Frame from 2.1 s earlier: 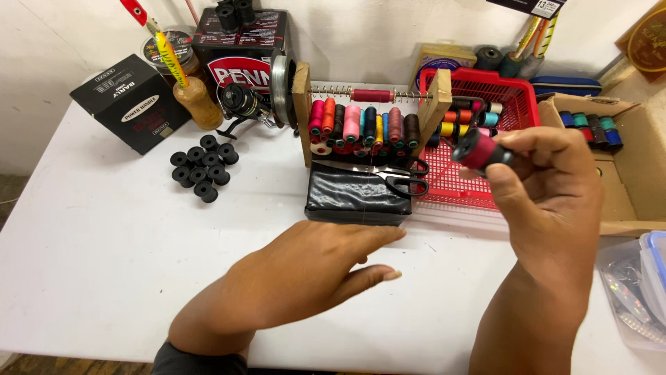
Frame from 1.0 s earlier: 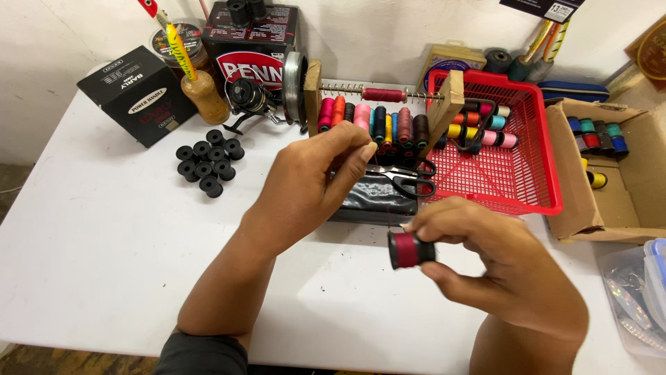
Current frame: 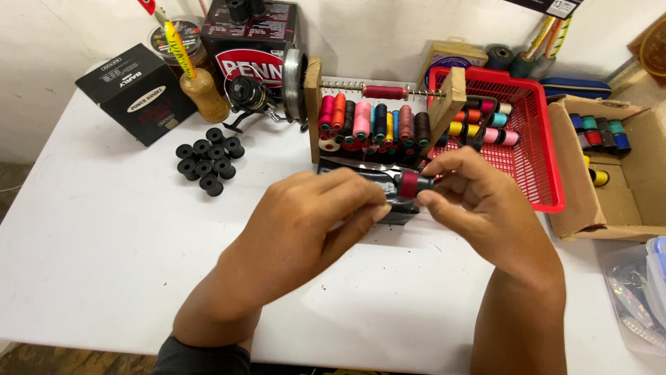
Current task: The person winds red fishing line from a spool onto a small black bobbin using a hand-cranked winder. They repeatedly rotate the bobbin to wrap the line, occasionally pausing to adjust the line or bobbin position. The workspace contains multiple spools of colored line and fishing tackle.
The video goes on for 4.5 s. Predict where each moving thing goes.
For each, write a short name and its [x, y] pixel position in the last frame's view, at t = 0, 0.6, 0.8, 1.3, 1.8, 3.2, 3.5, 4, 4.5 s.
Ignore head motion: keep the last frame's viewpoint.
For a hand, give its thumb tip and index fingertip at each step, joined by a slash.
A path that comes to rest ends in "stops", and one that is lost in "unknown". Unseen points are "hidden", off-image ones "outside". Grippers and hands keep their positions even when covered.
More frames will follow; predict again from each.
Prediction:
black bobbin wound with dark red line: [412, 185] [407, 225] [437, 231] [481, 151] [409, 210] [426, 171] [423, 169] [421, 173] [417, 176]
left hand: [383, 211]/[380, 205] [382, 157]/[375, 163] [390, 163]/[383, 168] [408, 232]/[405, 230] [383, 185]/[379, 180] [410, 192]/[405, 190] [405, 182]/[404, 180] [398, 178]/[397, 174] [397, 174]/[396, 172]
right hand: [422, 200]/[425, 178] [421, 243]/[420, 216] [456, 251]/[455, 216] [495, 157]/[508, 142] [424, 228]/[422, 200] [435, 185]/[442, 164] [435, 178]/[421, 159] [411, 192]/[412, 154] [412, 194]/[416, 163]

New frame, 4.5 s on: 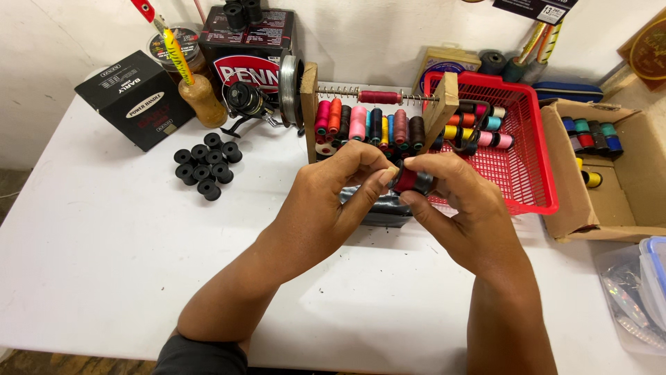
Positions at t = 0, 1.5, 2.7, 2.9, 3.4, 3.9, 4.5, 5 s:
black bobbin wound with dark red line: [410, 179] [406, 177] [400, 181] [403, 177] [405, 168] [404, 166] [403, 165] [425, 155]
left hand: [389, 176]/[388, 175] [386, 176]/[382, 176] [384, 175]/[383, 174] [386, 176]/[383, 176] [387, 181]/[381, 182] [388, 181]/[382, 183] [387, 181]/[381, 183] [380, 189]/[371, 189]
right hand: [406, 196]/[409, 166] [404, 195]/[414, 168] [411, 193]/[403, 175] [405, 193]/[407, 163] [402, 184]/[414, 165] [401, 184]/[421, 163] [401, 183]/[410, 146] [421, 173]/[435, 117]

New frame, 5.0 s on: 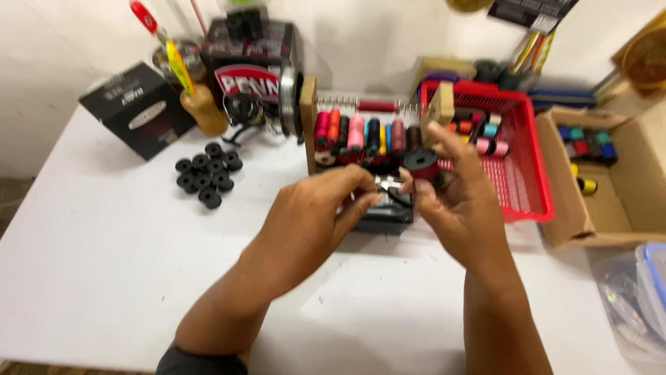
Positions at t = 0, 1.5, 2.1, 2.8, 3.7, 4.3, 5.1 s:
black bobbin wound with dark red line: [421, 166] [420, 167] [432, 165] [463, 161] [435, 193] [476, 169] [480, 156]
left hand: [377, 200]/[368, 199] [375, 242]/[370, 243] [378, 238]/[372, 240] [394, 199]/[390, 202] [396, 141]/[394, 146] [410, 215]/[407, 216] [415, 201]/[409, 202]
right hand: [417, 183]/[430, 129] [414, 185]/[438, 161] [433, 180]/[442, 147] [489, 158]/[465, 154] [441, 209]/[438, 184] [472, 189]/[491, 162] [477, 177]/[497, 151]

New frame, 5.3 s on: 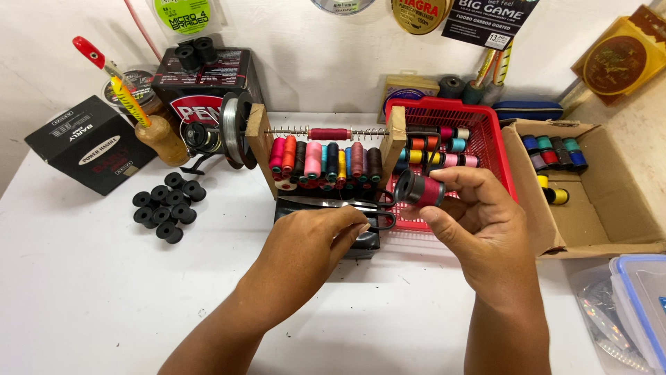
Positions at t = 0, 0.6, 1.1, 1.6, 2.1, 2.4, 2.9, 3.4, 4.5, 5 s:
black bobbin wound with dark red line: [420, 190] [406, 210] [383, 258] [404, 196] [420, 183] [422, 187] [400, 211] [375, 274] [425, 186] [426, 192]
left hand: [361, 228]/[361, 229] [356, 212]/[357, 215] [334, 193]/[336, 189] [334, 229]/[338, 224] [346, 239]/[339, 244] [345, 228]/[336, 238] [346, 215]/[343, 217] [331, 196]/[333, 193] [339, 246]/[340, 243] [346, 235]/[338, 245]
right hand: [425, 212]/[437, 181] [419, 226]/[415, 195] [397, 271]/[386, 239] [402, 218]/[413, 189] [418, 207]/[439, 179] [426, 209]/[441, 182] [415, 225]/[414, 201] [391, 293]/[381, 254] [423, 210]/[444, 182] [433, 210]/[444, 186]

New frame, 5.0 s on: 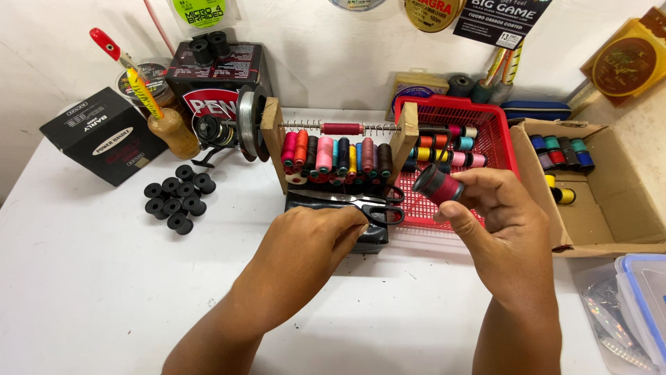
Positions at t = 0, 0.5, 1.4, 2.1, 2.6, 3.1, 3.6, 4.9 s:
black bobbin wound with dark red line: [439, 186] [409, 212] [404, 224] [436, 184] [421, 201] [394, 235] [384, 241] [420, 192]
left hand: [359, 227]/[352, 237] [363, 210]/[359, 212] [348, 208]/[351, 202] [360, 239]/[353, 243] [360, 217]/[356, 219] [354, 197]/[355, 199] [328, 182]/[330, 174] [353, 223]/[344, 230]
right hand: [446, 204]/[458, 181] [428, 229]/[424, 203] [409, 246]/[412, 218] [434, 207]/[456, 182] [435, 219]/[439, 193] [413, 251]/[404, 221] [391, 262]/[389, 235] [428, 210]/[437, 186]

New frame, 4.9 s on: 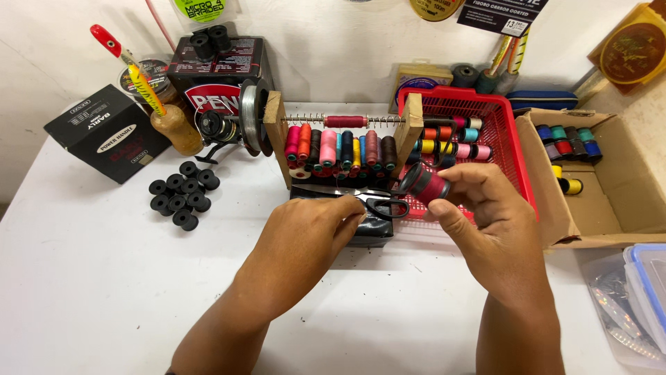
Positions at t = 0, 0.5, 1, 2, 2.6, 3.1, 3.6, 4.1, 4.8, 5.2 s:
black bobbin wound with dark red line: [425, 184] [403, 207] [383, 258] [444, 168] [429, 200] [392, 275] [405, 206] [426, 179] [428, 192] [399, 243]
left hand: [357, 217]/[348, 225] [362, 198]/[358, 199] [341, 175]/[344, 171] [360, 230]/[346, 243] [368, 205]/[361, 211] [354, 182]/[352, 184] [338, 206]/[341, 202] [345, 231]/[343, 233] [359, 212]/[353, 217] [360, 186]/[359, 188]
right hand: [433, 203]/[442, 178] [419, 224]/[417, 198] [394, 275]/[390, 250] [445, 191]/[466, 167] [446, 219]/[448, 191] [408, 293]/[401, 262] [409, 230]/[416, 200] [427, 201]/[444, 177] [443, 207]/[441, 185] [417, 256]/[405, 228]

